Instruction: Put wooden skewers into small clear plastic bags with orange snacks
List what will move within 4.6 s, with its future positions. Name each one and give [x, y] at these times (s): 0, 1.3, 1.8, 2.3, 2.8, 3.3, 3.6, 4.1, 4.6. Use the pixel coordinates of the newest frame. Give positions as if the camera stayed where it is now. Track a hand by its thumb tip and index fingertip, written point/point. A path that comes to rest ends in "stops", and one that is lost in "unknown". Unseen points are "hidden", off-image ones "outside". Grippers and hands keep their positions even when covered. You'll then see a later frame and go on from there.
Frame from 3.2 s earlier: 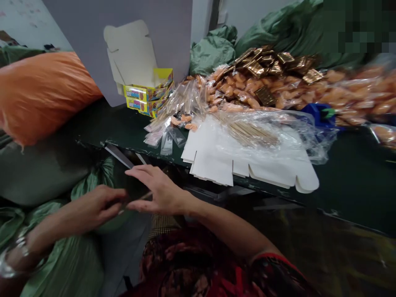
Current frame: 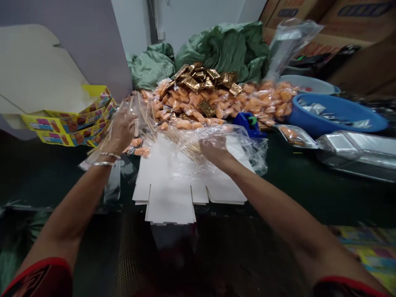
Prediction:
small bunch of wooden skewers: hidden [143, 262] [153, 191] [141, 187] [128, 166] [119, 195] [114, 197] [145, 277] outside
small clear plastic bag: [113, 181] [113, 181] [113, 181] [113, 169] [109, 170] [107, 188] [112, 197] [142, 276] outside

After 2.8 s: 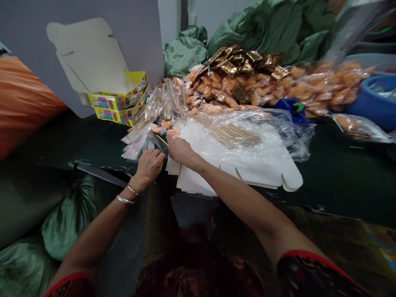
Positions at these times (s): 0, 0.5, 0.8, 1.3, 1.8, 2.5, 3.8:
small bunch of wooden skewers: [166, 143] [162, 162] [164, 158] [193, 214] [243, 282] [245, 273] [229, 251]
small clear plastic bag: [150, 144] [152, 158] [166, 165] [214, 248] outside outside [261, 288]
left hand: [162, 157]/[163, 161] [163, 154]/[162, 154] [188, 169]/[188, 169] [195, 225]/[186, 225] [213, 224]/[201, 222] [223, 220]/[221, 220] [149, 208]/[151, 203]
right hand: [172, 148]/[168, 144] [171, 171]/[164, 164] [181, 171]/[189, 157] [200, 221]/[201, 220] [216, 215]/[213, 218] [225, 222]/[212, 220] [228, 225]/[218, 223]

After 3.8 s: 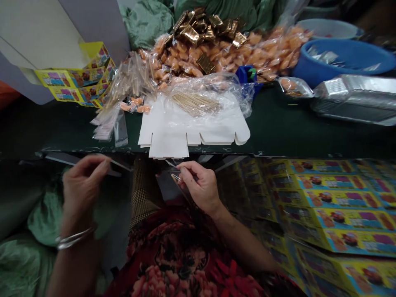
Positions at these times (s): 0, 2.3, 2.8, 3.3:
left hand: [119, 171]/[121, 168] [169, 120]/[173, 119] [200, 148]/[202, 147] [182, 157]/[186, 156]

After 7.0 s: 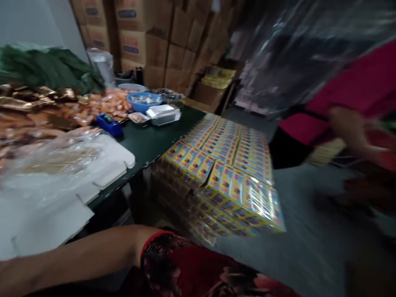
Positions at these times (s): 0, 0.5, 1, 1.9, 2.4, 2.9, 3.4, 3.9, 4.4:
small clear plastic bag: hidden hidden [106, 246] [88, 240] [81, 246] [70, 260] [39, 284] [45, 275] outside
small bunch of wooden skewers: hidden hidden [108, 247] [107, 241] [102, 243] [99, 253] [88, 262] [84, 256] [73, 287]

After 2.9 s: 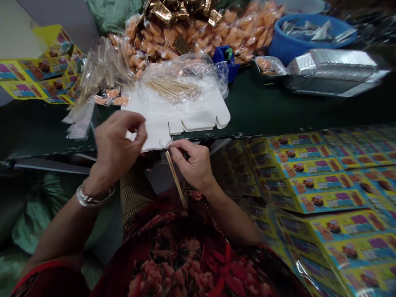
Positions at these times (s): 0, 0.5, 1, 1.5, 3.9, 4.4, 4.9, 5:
small clear plastic bag: [175, 179] [167, 178] [165, 172] [155, 183] hidden hidden hidden hidden
small bunch of wooden skewers: [176, 180] [169, 180] [167, 173] [156, 185] hidden hidden hidden hidden
small bunch of wooden skewers: hidden hidden hidden hidden hidden [199, 133] [163, 116] [157, 116]
left hand: [145, 129]/[148, 130] [158, 149]/[159, 152] [110, 198]/[109, 205] [149, 153]/[150, 151] [172, 144]/[180, 132] [191, 132]/[190, 124] [163, 111]/[160, 115] [156, 107]/[153, 111]
right hand: [172, 148]/[167, 151] [164, 153]/[154, 152] [169, 146]/[166, 141] [158, 154]/[154, 154] [180, 86]/[177, 88] [211, 141]/[206, 150] [185, 135]/[181, 143] [195, 127]/[191, 135]

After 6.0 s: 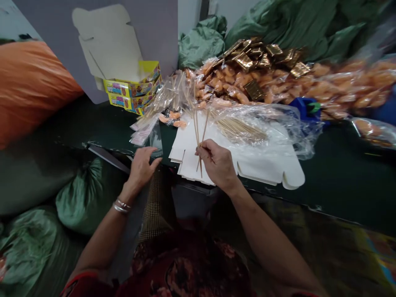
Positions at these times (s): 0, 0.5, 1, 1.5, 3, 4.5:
small bunch of wooden skewers: [200, 143] [170, 156] [157, 142] [157, 148] [216, 224] [216, 210]
small clear plastic bag: [156, 141] [156, 141] [153, 143] [154, 144] [211, 222] [210, 210]
left hand: [163, 160]/[162, 153] [156, 167]/[160, 158] [158, 169]/[162, 161] [157, 140]/[158, 138] [208, 194]/[201, 195] [158, 223]/[154, 226]
right hand: [198, 148]/[197, 153] [178, 163]/[176, 163] [160, 145]/[160, 145] [164, 159]/[158, 148] [209, 192]/[203, 193] [219, 197]/[216, 195]

